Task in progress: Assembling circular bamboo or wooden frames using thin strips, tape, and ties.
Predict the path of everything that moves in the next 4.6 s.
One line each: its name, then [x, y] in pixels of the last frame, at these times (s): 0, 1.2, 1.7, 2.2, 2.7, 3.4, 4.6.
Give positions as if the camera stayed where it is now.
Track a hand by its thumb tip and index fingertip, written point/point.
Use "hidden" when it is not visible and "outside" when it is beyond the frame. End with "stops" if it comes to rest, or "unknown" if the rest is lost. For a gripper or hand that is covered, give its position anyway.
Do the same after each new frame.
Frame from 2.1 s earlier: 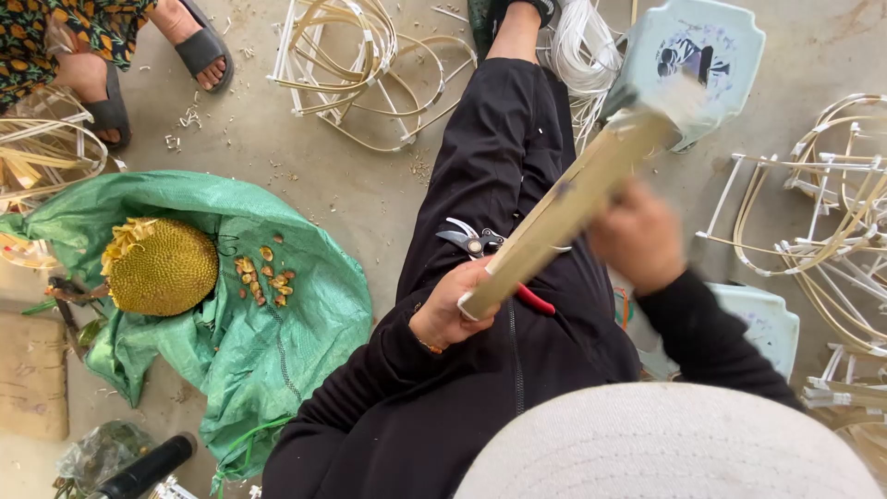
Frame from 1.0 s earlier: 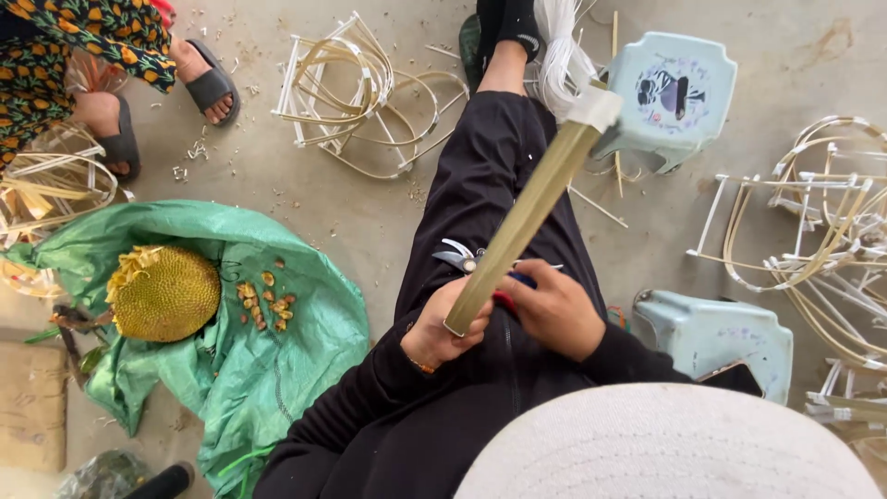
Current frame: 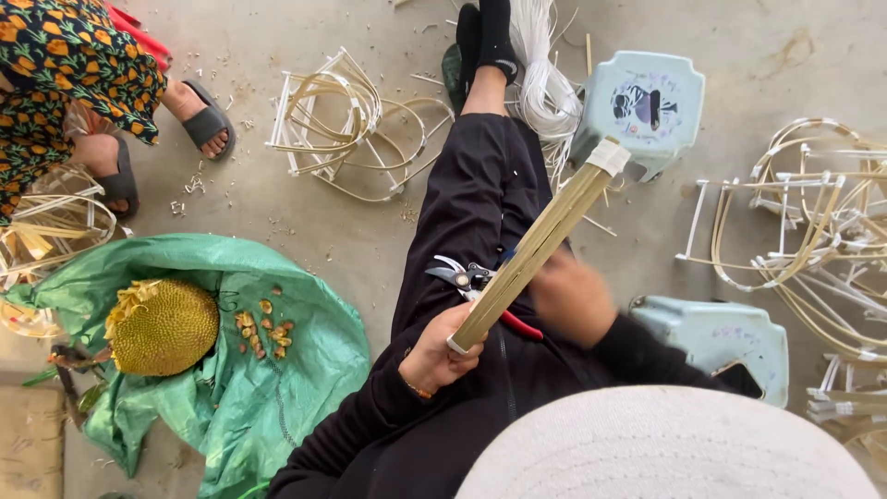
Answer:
U-shaped bamboo frame with white crossbars: [541, 243] [512, 194] [564, 250] [549, 239] [545, 244] [530, 233] [513, 237]
blue cloth: [510, 258] [546, 295] [516, 292] [486, 290] [491, 283] [546, 257] hidden
left hand: [482, 314]/[491, 312] [424, 254]/[427, 223] [490, 370]/[498, 326] [479, 306]/[502, 274] [484, 306]/[499, 283] [481, 298]/[499, 280] [472, 316]/[476, 324]
right hand: [529, 274]/[515, 251] [530, 330]/[516, 295] [534, 260]/[528, 259] [510, 306]/[500, 294] [525, 274]/[510, 259] [539, 274]/[519, 260] [546, 269]/[526, 249]

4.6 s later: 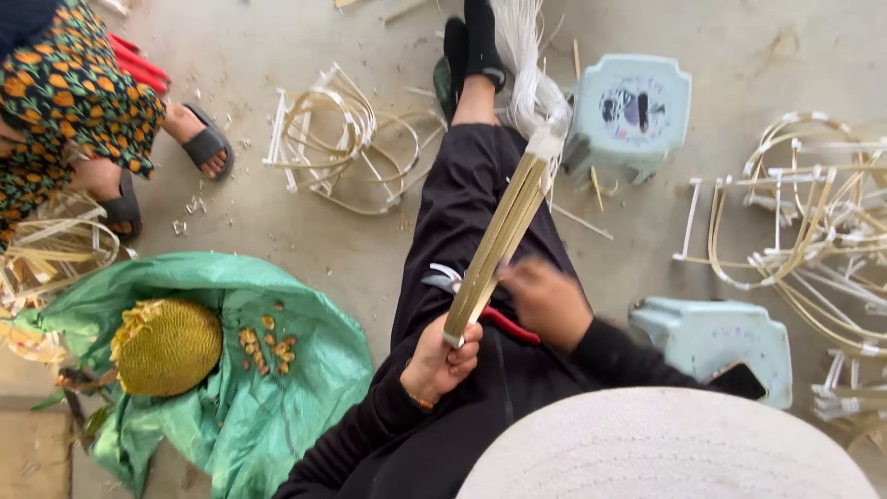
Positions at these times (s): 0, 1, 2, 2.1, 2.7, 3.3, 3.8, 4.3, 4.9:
U-shaped bamboo frame with white crossbars: [502, 236] [478, 229] [508, 224] [484, 226] [517, 224] [483, 241] [476, 313] [518, 302] [489, 219]
blue cloth: hidden [476, 314] [531, 234] [563, 228] [543, 240] [524, 251] [561, 248] [506, 285] [716, 325]
left hand: [464, 317]/[469, 324] [453, 297]/[456, 297] [495, 313]/[517, 291] [494, 310]/[511, 290] [491, 301]/[501, 290] [494, 301]/[502, 283] [495, 309]/[494, 312] [503, 306]/[516, 290] [465, 249]/[468, 234]
right hand: [535, 267]/[515, 247] [500, 314]/[494, 297] [532, 259]/[523, 238] [534, 249]/[537, 224] [527, 294]/[509, 289] [519, 284]/[516, 267] [544, 260]/[550, 237] [521, 300]/[507, 284] [652, 297]/[682, 271]

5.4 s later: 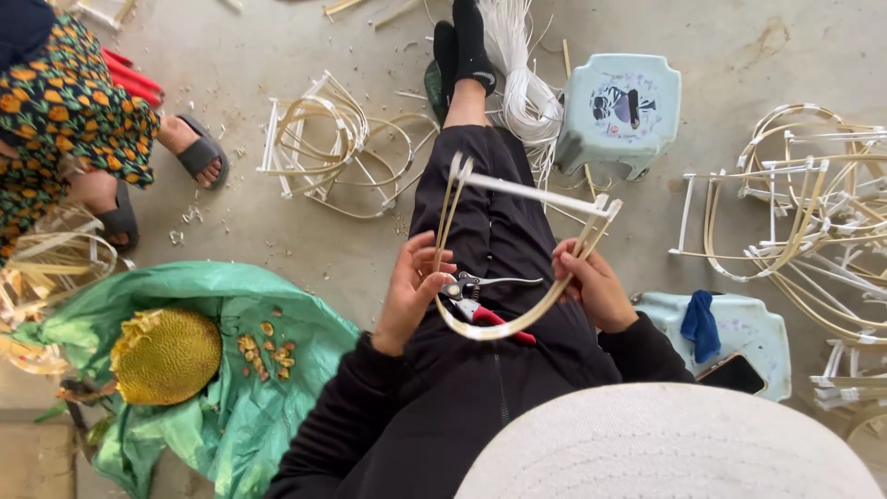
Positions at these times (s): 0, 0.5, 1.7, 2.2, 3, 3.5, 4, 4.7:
U-shaped bamboo frame with white crossbars: [520, 249] [504, 280] [312, 97] stops
U-shaped bamboo frame with white crossbars: [779, 215] [779, 215] [779, 215] [761, 189] [593, 240] [492, 274] [521, 250] [631, 266]
left hand: [439, 272]/[431, 237] [418, 239]/[412, 217] [357, 192]/[356, 179] unknown
right hand: [571, 255]/[563, 253] [540, 309]/[546, 309] [651, 275]/[663, 262] [724, 229]/[759, 228] [651, 318]/[620, 329] [553, 364]/[557, 359] [562, 328]/[564, 333] [622, 277]/[604, 255]

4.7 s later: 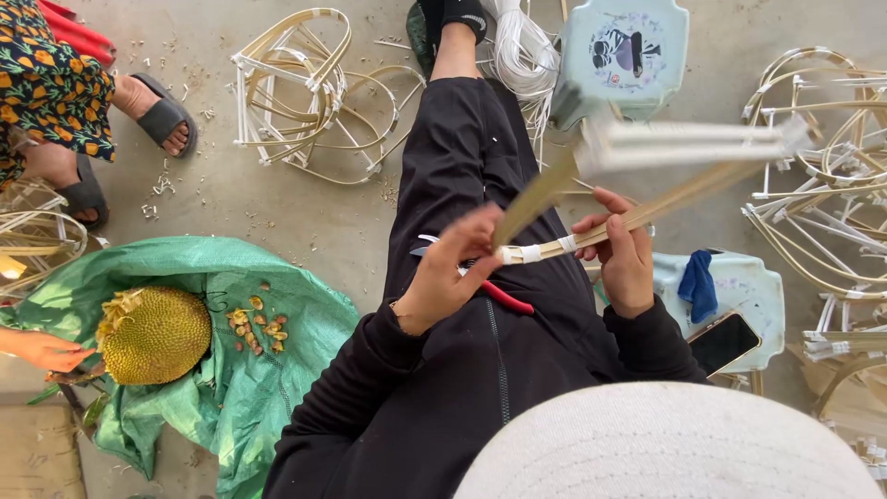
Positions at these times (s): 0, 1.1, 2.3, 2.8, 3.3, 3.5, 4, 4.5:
U-shaped bamboo frame with white crossbars: [624, 194] [460, 237] [438, 138] [474, 124] [481, 155] [493, 153] [524, 171] [426, 158]
green-handled scissors: [589, 276] [589, 276] [589, 276] [589, 276] [577, 285] [578, 304] [630, 273] [515, 289]
left hand: [499, 260]/[497, 221] [481, 267]/[471, 268] [400, 142]/[398, 108] [425, 131]/[452, 94] [399, 128]/[388, 99] [439, 160]/[435, 126] [461, 164]/[482, 161] [458, 206]/[496, 186]
right hand: [617, 216]/[599, 196] [505, 268]/[506, 270] [682, 200]/[678, 188] [596, 323]/[596, 316] [576, 312]/[586, 273] [573, 315]/[587, 287] [616, 292]/[610, 268] [538, 271]/[490, 303]

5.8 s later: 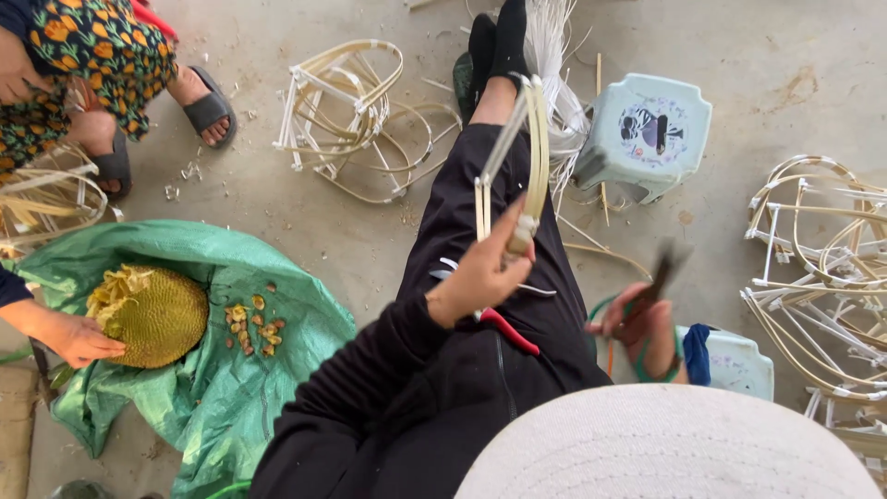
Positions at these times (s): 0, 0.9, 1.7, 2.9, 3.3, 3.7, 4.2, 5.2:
U-shaped bamboo frame with white crossbars: [513, 173] [556, 245] [523, 228] [581, 273] [590, 278] [557, 274] [590, 307] [553, 287]
green-handled scissors: [644, 308] hidden [632, 319] hidden [615, 338] [620, 334] [638, 323] [616, 308]
thin white binding strip: hidden hidden hidden [516, 194] [591, 243] [533, 228] [543, 234] [520, 218]
left hand: [531, 252]/[535, 203] [578, 202]/[585, 188] [466, 252]/[463, 227] [634, 314]/[646, 300] [584, 244]/[591, 231] [570, 237]/[577, 230] [611, 266]/[608, 259] [592, 245]/[592, 239]
right hand: [649, 304]/[622, 312] [589, 211]/[578, 214] [620, 217]/[621, 207] [671, 313]/[672, 292] [596, 351]/[627, 341] [597, 376]/[616, 361] [616, 349]/[627, 290] [610, 319]/[626, 297]

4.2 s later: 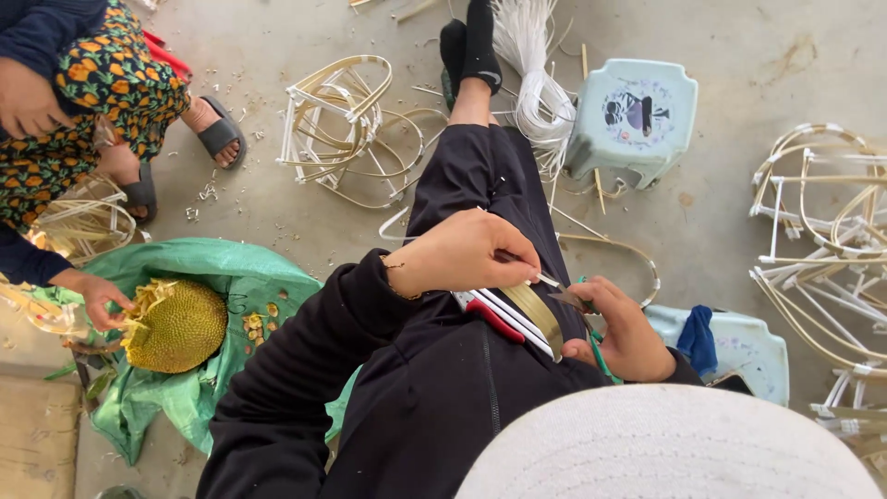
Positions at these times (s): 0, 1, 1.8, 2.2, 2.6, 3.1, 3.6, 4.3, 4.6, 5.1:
U-shaped bamboo frame with white crossbars: [516, 316] [477, 300] [429, 219] [494, 252] [488, 337] [491, 325] [510, 336] [488, 335] [488, 340] [487, 327]
green-handled scissors: [585, 326] [598, 309] [581, 337] [581, 337] hidden hidden hidden hidden hidden hidden
thin white binding strip: [464, 249] [439, 237] [540, 191] [547, 225] [556, 262] [495, 215] [515, 206] [465, 228] [437, 215] [468, 216]
left hand: [530, 275]/[531, 267] [507, 257]/[510, 250] [357, 170]/[358, 165] [474, 215]/[487, 218] [464, 333]/[477, 319] [471, 302]/[479, 319] [453, 357]/[473, 353] [475, 357]/[481, 322] [475, 360]/[478, 330] [473, 335]/[476, 306]
right hand: [559, 354]/[569, 294] [592, 320]/[606, 297] [741, 222]/[739, 230] [883, 264]/[870, 267] [532, 304]/[522, 299] [539, 288]/[530, 283] [573, 286]/[561, 287] [530, 298]/[524, 291] [523, 299]/[511, 296] [545, 277]/[535, 277]

